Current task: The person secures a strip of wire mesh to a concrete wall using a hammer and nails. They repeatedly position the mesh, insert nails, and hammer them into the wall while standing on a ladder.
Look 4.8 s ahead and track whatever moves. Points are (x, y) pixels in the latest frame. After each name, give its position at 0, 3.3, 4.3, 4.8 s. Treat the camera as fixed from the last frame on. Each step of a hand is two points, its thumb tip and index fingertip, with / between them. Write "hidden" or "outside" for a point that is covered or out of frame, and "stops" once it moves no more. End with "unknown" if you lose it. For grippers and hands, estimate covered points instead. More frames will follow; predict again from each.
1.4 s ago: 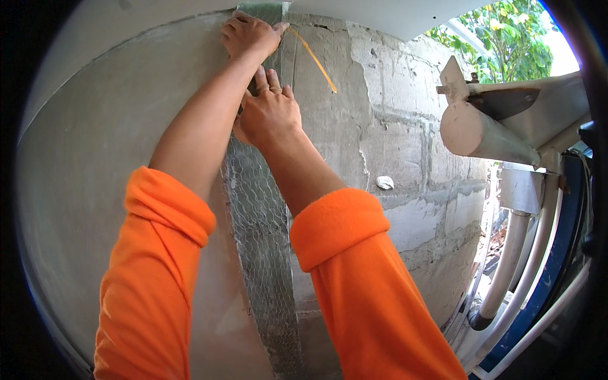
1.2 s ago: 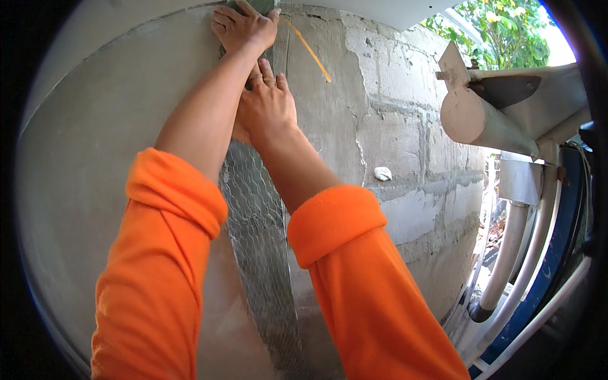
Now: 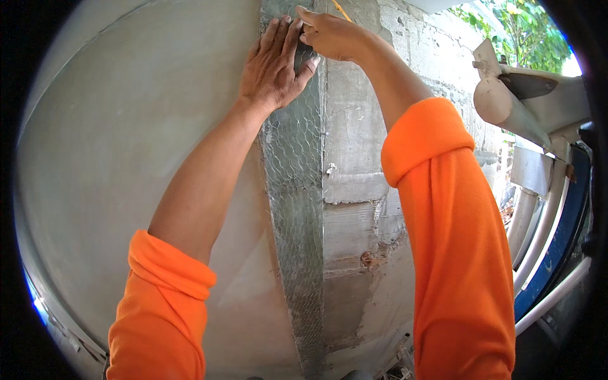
small steel nail: hidden (425, 355) (324, 52) (320, 60)
right hand: (309, 36)/(299, 14) (418, 360)/(420, 358) (339, 45)/(336, 39) (336, 55)/(335, 51)

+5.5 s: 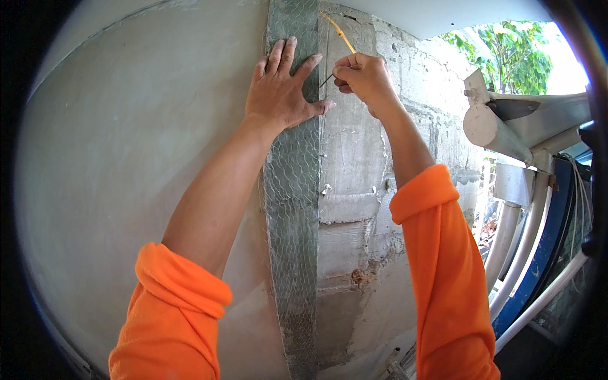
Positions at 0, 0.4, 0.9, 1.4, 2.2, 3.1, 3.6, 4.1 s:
right hand: (338, 68)/(336, 68) (330, 68)/(327, 70) (332, 63)/(333, 65) (327, 63)/(328, 67) (325, 66)/(326, 70) (321, 71)/(318, 67) (325, 79)/(321, 72) (329, 77)/(329, 71)

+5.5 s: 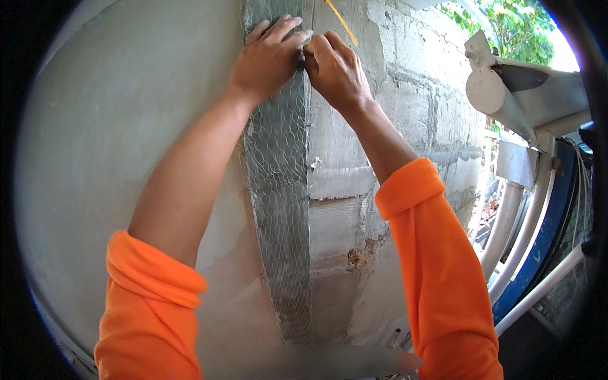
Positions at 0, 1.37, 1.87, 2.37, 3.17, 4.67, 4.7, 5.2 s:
ball-peen hammer: hidden outside outside outside (340, 76) (341, 80) (345, 81) (355, 206)
right hand: (309, 54)/(312, 47) outside outside outside (341, 108)/(357, 110) (336, 109)/(352, 115) (335, 113)/(351, 119) (348, 231)/(357, 239)

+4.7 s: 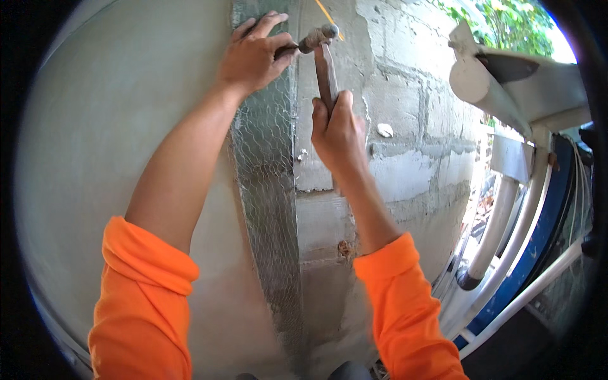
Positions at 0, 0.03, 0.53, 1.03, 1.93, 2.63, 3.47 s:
ball-peen hammer: (326, 74) (330, 74) (342, 197) (358, 118) (355, 64) (375, 67) (319, 80)
left hand: (298, 52)/(288, 45) (298, 52)/(289, 46) (288, 92)/(283, 36) (293, 88)/(292, 24) (297, 79)/(293, 23) (296, 89)/(290, 19) (294, 89)/(290, 21)
right hand: (321, 102)/(337, 107) (321, 105)/(337, 112) (335, 221)/(344, 230) (339, 158)/(350, 146) (332, 112)/(345, 118) (345, 109)/(357, 118) (315, 117)/(332, 125)

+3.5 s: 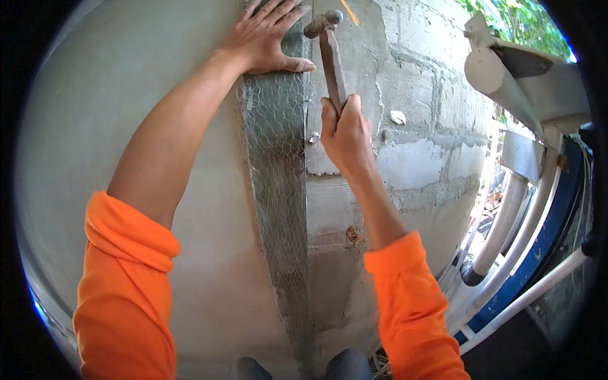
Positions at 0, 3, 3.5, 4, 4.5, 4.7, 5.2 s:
small steel nail: hidden hidden hidden hidden (293, 75) (283, 52) (284, 52)
right hand: (327, 100)/(344, 109) outside outside (394, 316)/(393, 317) (300, 65)/(293, 71) (283, 53)/(283, 62) (284, 58)/(283, 63)

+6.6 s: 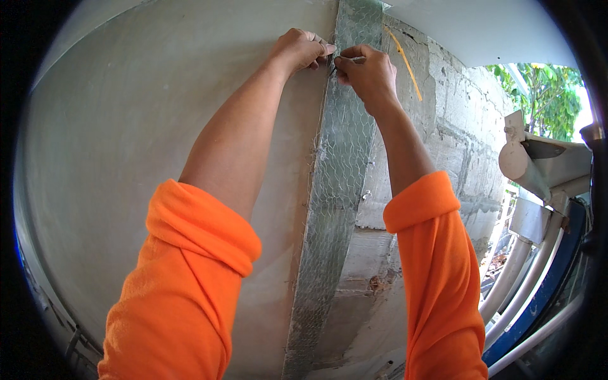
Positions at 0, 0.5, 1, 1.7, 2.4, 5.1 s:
left hand: (332, 50)/(325, 53) (335, 52)/(325, 53) (335, 51)/(327, 54) (325, 82)/(323, 67) (327, 74)/(324, 73) unknown
right hand: (339, 60)/(343, 59) (342, 62)/(340, 66) (328, 71)/(330, 65) (339, 78)/(338, 73) (347, 92)/(338, 71) outside

